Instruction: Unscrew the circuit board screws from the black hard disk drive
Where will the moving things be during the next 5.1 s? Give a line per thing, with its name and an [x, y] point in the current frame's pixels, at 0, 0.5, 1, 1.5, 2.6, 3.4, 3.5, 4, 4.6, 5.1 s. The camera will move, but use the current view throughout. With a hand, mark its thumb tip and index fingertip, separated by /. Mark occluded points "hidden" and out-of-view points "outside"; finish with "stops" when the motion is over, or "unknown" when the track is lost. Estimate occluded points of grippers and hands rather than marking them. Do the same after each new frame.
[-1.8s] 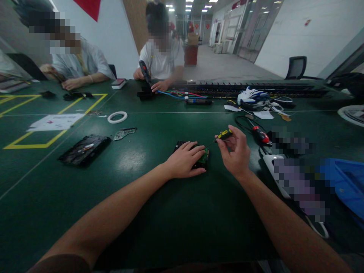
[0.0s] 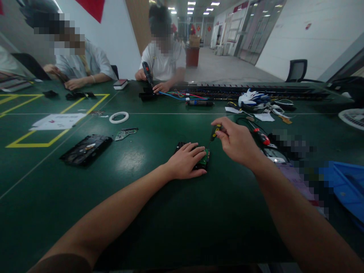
right hand: [220, 131]/[212, 125] [214, 132]/[212, 130] [218, 131]/[210, 125] [211, 128]/[214, 126] [212, 126]/[212, 124] [213, 126]/[218, 125] [213, 126]/[219, 125] [212, 127]/[208, 125] [212, 126]/[216, 124] [210, 127]/[210, 123]

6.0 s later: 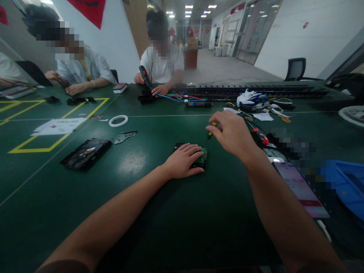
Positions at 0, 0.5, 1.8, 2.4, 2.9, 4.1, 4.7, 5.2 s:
right hand: [209, 126]/[209, 124] [210, 127]/[207, 127] [209, 134]/[207, 129] [208, 132]/[208, 128] [210, 130]/[209, 129] [208, 130]/[210, 129] [207, 131]/[208, 127] [211, 130]/[209, 125]

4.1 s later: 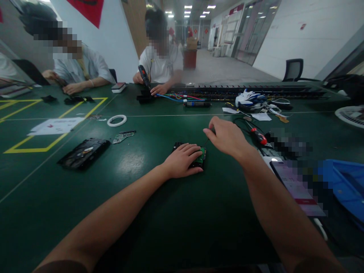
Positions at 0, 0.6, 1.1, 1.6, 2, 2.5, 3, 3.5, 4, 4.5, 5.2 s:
right hand: [207, 130]/[210, 128] [207, 131]/[207, 127] [210, 130]/[208, 125] [209, 130]/[207, 127] [209, 131]/[206, 127] [209, 132]/[206, 127] [208, 131]/[206, 127] [207, 132]/[206, 123] [203, 131]/[203, 123] [200, 132]/[199, 125] [199, 130]/[203, 124]

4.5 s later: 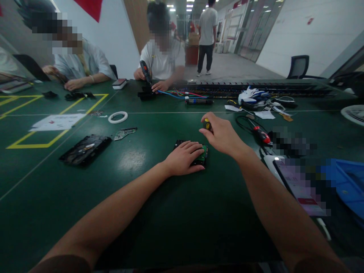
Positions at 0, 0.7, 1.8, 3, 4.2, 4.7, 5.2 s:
right hand: [203, 130]/[202, 123] [201, 128]/[205, 121] [203, 123]/[207, 121] [212, 123]/[205, 122] stops

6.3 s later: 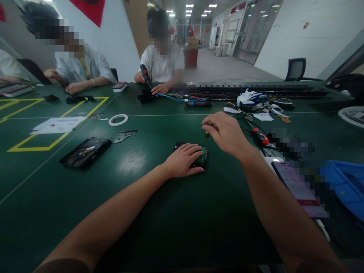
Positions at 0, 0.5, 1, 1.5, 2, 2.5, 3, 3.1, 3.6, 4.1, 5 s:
right hand: [205, 125]/[202, 126] [206, 125]/[204, 126] [212, 125]/[205, 122] [209, 125]/[206, 122] [210, 124]/[206, 120] [210, 124]/[204, 121] [211, 125]/[203, 122] [212, 126]/[203, 121] [207, 126]/[210, 123] [206, 125]/[202, 126] [207, 126]/[203, 123]

